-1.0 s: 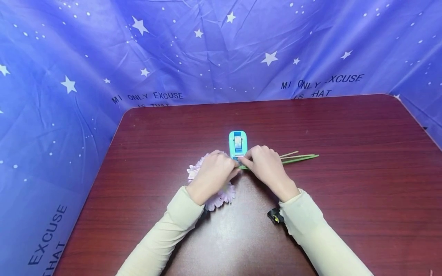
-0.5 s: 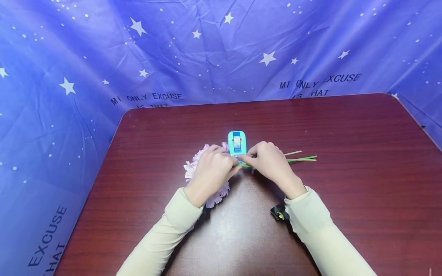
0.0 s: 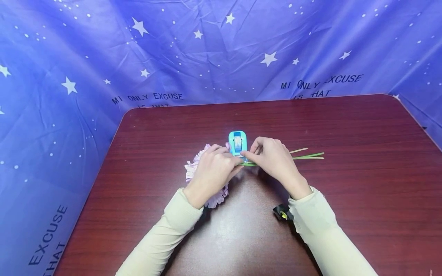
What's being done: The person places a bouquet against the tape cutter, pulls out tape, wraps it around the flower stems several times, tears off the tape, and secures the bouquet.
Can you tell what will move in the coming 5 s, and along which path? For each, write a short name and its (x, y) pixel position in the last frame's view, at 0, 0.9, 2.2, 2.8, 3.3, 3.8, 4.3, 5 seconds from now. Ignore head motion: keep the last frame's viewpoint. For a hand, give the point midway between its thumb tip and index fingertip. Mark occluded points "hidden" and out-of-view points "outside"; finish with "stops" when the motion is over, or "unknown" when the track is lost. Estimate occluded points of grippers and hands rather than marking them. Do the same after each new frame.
bouquet of pink and purple flowers: (244, 164) (231, 142) (228, 140) (229, 141) (231, 146) (231, 143) (235, 146) (235, 147)
left hand: (246, 166) (233, 145) (234, 142) (235, 143) (236, 148) (236, 146) (238, 151) (237, 150)
right hand: (253, 155) (248, 145) (240, 149) (240, 149) (242, 149) (242, 151) (240, 153) (239, 152)

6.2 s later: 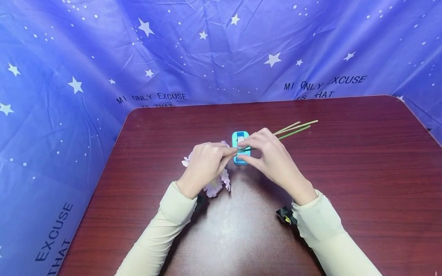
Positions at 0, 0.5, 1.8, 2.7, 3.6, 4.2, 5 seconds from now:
bouquet of pink and purple flowers: (239, 150) (241, 156) (238, 158) (238, 158) (239, 161) (238, 156) (235, 144)
right hand: (244, 153) (247, 157) (247, 159) (250, 162) (249, 165) (249, 163) (247, 151)

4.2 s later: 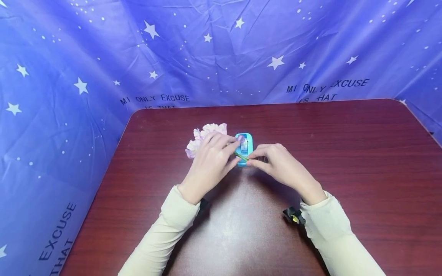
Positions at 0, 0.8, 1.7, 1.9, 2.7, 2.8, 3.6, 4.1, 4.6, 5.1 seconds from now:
bouquet of pink and purple flowers: (242, 157) (238, 145) (236, 145) (236, 144) (251, 140) (252, 139) (264, 135) (274, 133) (296, 130) (313, 133)
left hand: (246, 149) (251, 149) (245, 147) (247, 146) (267, 157) (269, 158) (274, 169) (284, 166) (306, 162) (326, 165)
right hand: (252, 164) (251, 152) (247, 155) (247, 154) (253, 148) (254, 146) (262, 142) (273, 141) (294, 138) (313, 139)

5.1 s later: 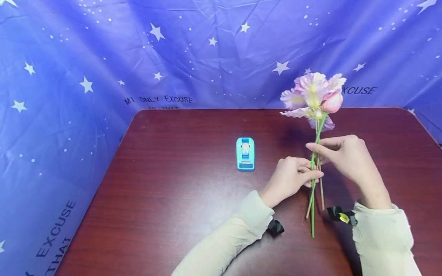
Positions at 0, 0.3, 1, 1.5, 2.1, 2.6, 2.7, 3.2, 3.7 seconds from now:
bouquet of pink and purple flowers: (317, 140) (328, 141) (329, 148) (332, 154) (336, 155) (337, 155) (338, 155) (347, 159) (347, 162)
left hand: (329, 173) (339, 176) (343, 182) (348, 185) (352, 187) (346, 179) (344, 176) (336, 166) (316, 162)
right hand: (317, 146) (329, 148) (330, 155) (333, 161) (338, 163) (341, 161) (342, 161) (345, 149) (331, 143)

